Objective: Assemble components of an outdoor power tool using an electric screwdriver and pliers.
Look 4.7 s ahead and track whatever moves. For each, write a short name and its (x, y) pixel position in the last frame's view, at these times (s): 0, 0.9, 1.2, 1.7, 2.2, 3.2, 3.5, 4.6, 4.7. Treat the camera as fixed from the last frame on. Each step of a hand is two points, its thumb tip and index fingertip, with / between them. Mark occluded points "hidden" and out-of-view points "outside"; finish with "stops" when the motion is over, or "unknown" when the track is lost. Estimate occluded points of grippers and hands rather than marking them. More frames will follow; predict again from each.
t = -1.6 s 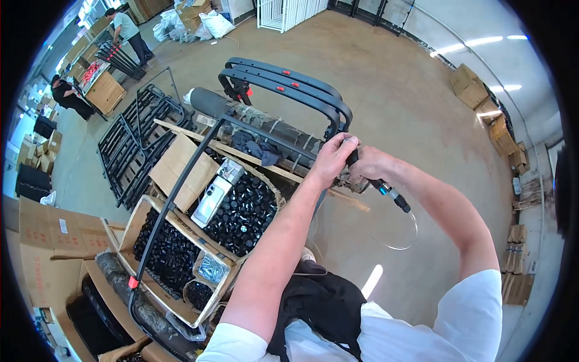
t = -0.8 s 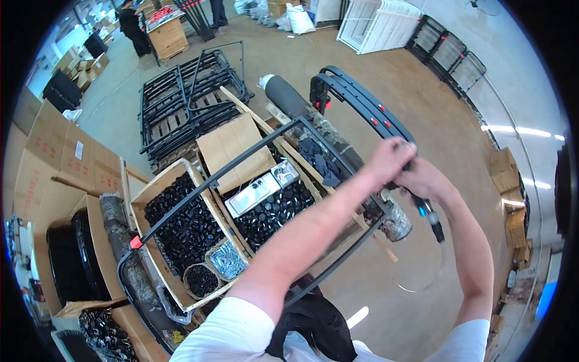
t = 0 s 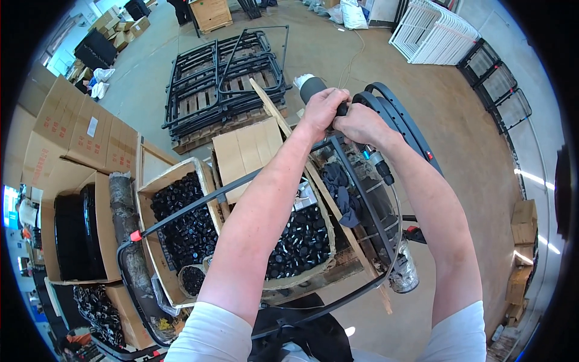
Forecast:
black pneumatic drill: (360, 138) (360, 138) (353, 123) (198, 273) (166, 270) (165, 263) (164, 264) (170, 265) (169, 264)
left hand: (347, 92)/(349, 101) (345, 92)/(341, 98) (295, 134)/(305, 138) (179, 253)/(200, 255) (157, 260)/(166, 264) (158, 255)/(161, 257) (159, 255)/(161, 259) (167, 259)/(164, 263) (167, 257)/(163, 262)
right hand: (339, 127)/(347, 135) (339, 131)/(341, 135) (345, 124)/(350, 130) (214, 288)/(197, 259) (176, 286)/(166, 264) (173, 281)/(164, 251) (173, 281)/(166, 264) (182, 283)/(176, 264) (182, 282)/(177, 263)

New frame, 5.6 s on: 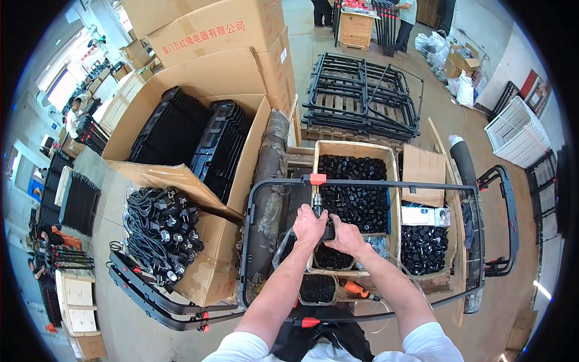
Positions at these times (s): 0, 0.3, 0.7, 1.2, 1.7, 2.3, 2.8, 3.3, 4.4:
black pneumatic drill: (322, 220) (323, 218) (321, 218) (322, 223) (314, 314) (299, 347) (299, 343) (300, 337) (303, 346)
left hand: (326, 213)/(309, 212) (327, 210)/(309, 210) (327, 212)/(309, 211) (328, 215)/(309, 215) (323, 309)/(312, 305) (302, 338)/(296, 338) (303, 332)/(298, 334) (304, 326)/(297, 327) (308, 335)/(302, 336)
right hand: (326, 243)/(332, 215) (328, 241)/(331, 216) (327, 244)/(328, 225) (327, 247)/(329, 228) (323, 338)/(325, 318) (303, 360)/(307, 343) (304, 358)/(309, 341) (305, 355)/(310, 335) (308, 361)/(312, 346)

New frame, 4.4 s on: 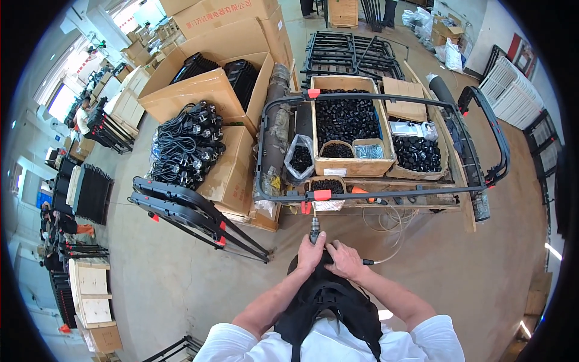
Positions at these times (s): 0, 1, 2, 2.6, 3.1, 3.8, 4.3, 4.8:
black pneumatic drill: (319, 246) (327, 239) (327, 248) (422, 215) (431, 196) (435, 204) stops
black threaded knob: hidden hidden hidden hidden (397, 156) (435, 118) (441, 103) (440, 102)
black threaded knob: hidden hidden hidden hidden hidden (428, 160) (464, 176) (479, 195)
left hand: (323, 233)/(318, 241) (330, 226)/(321, 234) (330, 241)/(324, 247) (404, 187)/(402, 185) (398, 163)/(396, 157) (436, 118)/(433, 120) (442, 104)/(441, 101) (444, 105)/(446, 102)
right hand: (327, 266)/(328, 245) (331, 260)/(336, 232) (334, 272)/(333, 251) (414, 230)/(425, 221) (426, 212)/(428, 206) (428, 166)/(428, 163) (463, 178)/(461, 173) (478, 198)/(480, 192)

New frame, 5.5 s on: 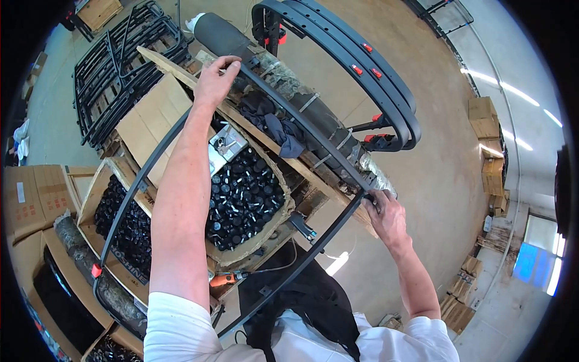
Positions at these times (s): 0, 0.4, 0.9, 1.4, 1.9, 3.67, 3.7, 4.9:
black tubular handle frame with red clips: (235, 199) (235, 199) (235, 199) (225, 206) (224, 205) (213, 221) (209, 225) (193, 232)
left hand: (228, 67)/(232, 62) (227, 69)/(230, 60) (228, 66)/(229, 58) (231, 66)/(231, 60) (235, 67)/(234, 60) (176, 83)/(162, 79) (142, 100)/(131, 99) (228, 301)/(229, 301)
right hand: (365, 203)/(370, 193) (369, 209)/(368, 196) (363, 199)/(374, 195) (362, 204)/(379, 195) (380, 206)/(381, 197) (363, 189)/(377, 196) (362, 189)/(377, 195) (248, 56)/(244, 42)

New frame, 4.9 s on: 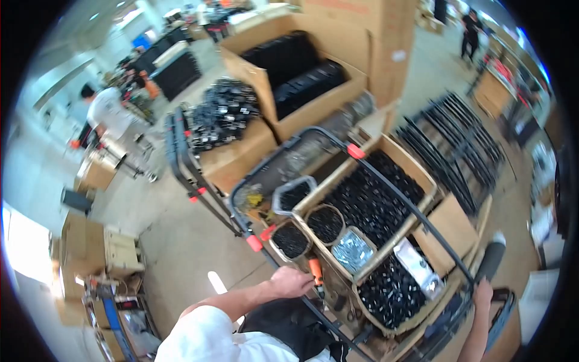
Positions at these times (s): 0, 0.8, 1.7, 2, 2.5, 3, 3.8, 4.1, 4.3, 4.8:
black tubular handle frame with red clips: (353, 249) (357, 234) stops
black power cord with colored wire ends: hidden (206, 102) (256, 158) (301, 225) (255, 292) (241, 295) (254, 306) (234, 281) (233, 256) (233, 245)
left hand: (311, 285)/(304, 283) (209, 100)/(204, 110) (236, 176)/(243, 182) (268, 231)/(265, 245) (240, 258)/(253, 251) (238, 243)/(244, 235) (247, 294)/(254, 292) (236, 270)/(239, 270) (234, 238)/(238, 240) (239, 225)/(241, 227)
right hand: (474, 284)/(482, 278) (394, 318)/(397, 329) (248, 160)/(257, 160) (359, 208)/(344, 210) (322, 295)/(312, 292) (243, 307)/(251, 309) (257, 311)/(263, 312) (236, 289)/(243, 292) (234, 267)/(237, 272) (234, 251)/(235, 255)

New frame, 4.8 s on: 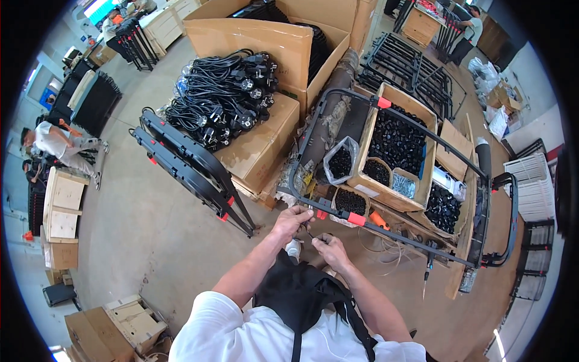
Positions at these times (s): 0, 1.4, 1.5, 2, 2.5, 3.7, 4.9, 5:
black power cord with colored wire ends: (310, 234) (310, 227) (311, 227) (308, 224) (324, 197) (311, 183) (307, 188) (306, 188)
left hand: (310, 210)/(310, 212) (304, 246)/(306, 250) (303, 244)/(306, 248) (298, 243)/(303, 246) (307, 218)/(311, 221) (308, 211)/(311, 214) stops
right hand: (314, 240)/(314, 244) (325, 197)/(331, 198) (322, 194)/(328, 198) (320, 188)/(322, 196) (355, 165)/(349, 169) (342, 161)/(342, 162) (347, 152)/(349, 150) (347, 156)/(348, 154)

